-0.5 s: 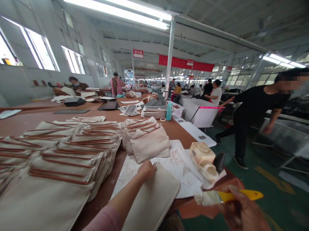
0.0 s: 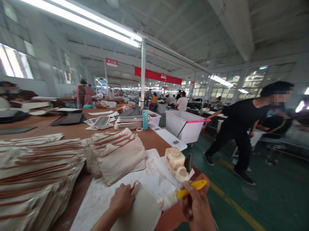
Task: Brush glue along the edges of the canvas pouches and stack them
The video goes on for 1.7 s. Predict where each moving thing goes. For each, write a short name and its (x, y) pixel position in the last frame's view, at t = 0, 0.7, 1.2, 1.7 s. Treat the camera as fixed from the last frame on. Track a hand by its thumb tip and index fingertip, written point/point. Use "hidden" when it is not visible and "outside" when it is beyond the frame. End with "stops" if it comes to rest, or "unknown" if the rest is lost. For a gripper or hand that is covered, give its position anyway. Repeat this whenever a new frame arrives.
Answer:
yellow-handled glue brush: (195, 199) (200, 202) (179, 193) (191, 181)
cream canvas pouch with brown trim: (140, 210) (142, 218) outside outside
left hand: (132, 195)/(132, 194) (140, 196)/(138, 196) (155, 212)/(149, 220) (159, 220)/(156, 228)

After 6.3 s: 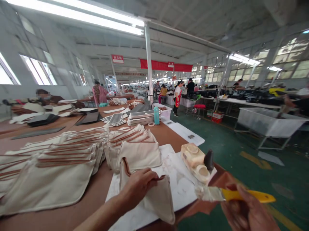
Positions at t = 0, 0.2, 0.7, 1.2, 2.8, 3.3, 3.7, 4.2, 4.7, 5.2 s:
yellow-handled glue brush: hidden (245, 212) (249, 230) (263, 224) (213, 219) (226, 221) (225, 191) (224, 173) (217, 178) (234, 187)
cream canvas pouch with brown trim: (151, 191) (151, 195) (145, 198) (143, 197) (146, 230) (149, 230) (183, 193) (129, 223) (138, 217) (139, 228)
left hand: (156, 182)/(157, 183) (151, 186)/(153, 186) (145, 213)/(156, 212) (161, 194)/(159, 199) outside outside (185, 169)/(171, 173) unknown

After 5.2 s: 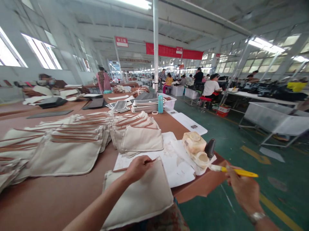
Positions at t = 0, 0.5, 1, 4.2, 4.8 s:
yellow-handled glue brush: (229, 170) (202, 181) (217, 191) (243, 184) (228, 171)
cream canvas pouch with brown trim: (140, 194) (146, 215) (150, 227) (39, 178) (39, 178)
cream canvas pouch with brown trim: (141, 139) (141, 139) (141, 139) (158, 185) (169, 225)
left hand: (151, 164)/(151, 167) (160, 183)/(162, 185) (166, 194)/(167, 197) (157, 163)/(154, 168) (165, 193)/(161, 203)
right hand: (226, 165)/(226, 168) (201, 173)/(199, 175) (212, 186)/(209, 187) (249, 176)/(246, 182) (226, 165)/(219, 167)

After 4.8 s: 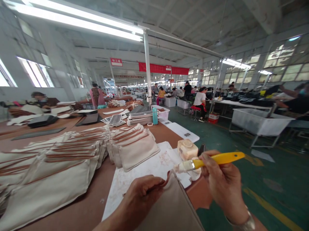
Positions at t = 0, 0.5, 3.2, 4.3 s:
yellow-handled glue brush: (205, 162) (213, 158) (225, 186) (210, 170)
cream canvas pouch with brown trim: (167, 210) (157, 213) (158, 209) (166, 228)
left hand: (163, 189)/(160, 198) (166, 199)/(162, 197) (159, 192)/(159, 197) (174, 205)/(170, 211)
right hand: (202, 157)/(200, 161) (211, 153)/(208, 156) (228, 178)/(230, 190) (208, 163)/(207, 167)

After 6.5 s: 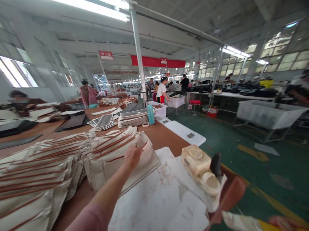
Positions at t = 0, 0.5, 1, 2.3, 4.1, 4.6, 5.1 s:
cream canvas pouch with brown trim: (135, 166) (139, 174) (137, 212) outside (185, 174) outside outside
left hand: (143, 150)/(142, 150) (133, 169)/(133, 170) (129, 218)/(128, 219) outside (193, 208)/(176, 200) unknown

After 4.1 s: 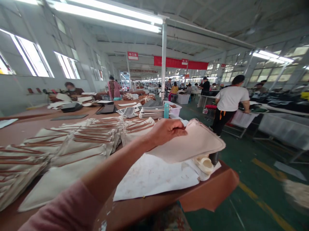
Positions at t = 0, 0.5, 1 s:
cream canvas pouch with brown trim: (186, 142) (140, 190) (147, 190)

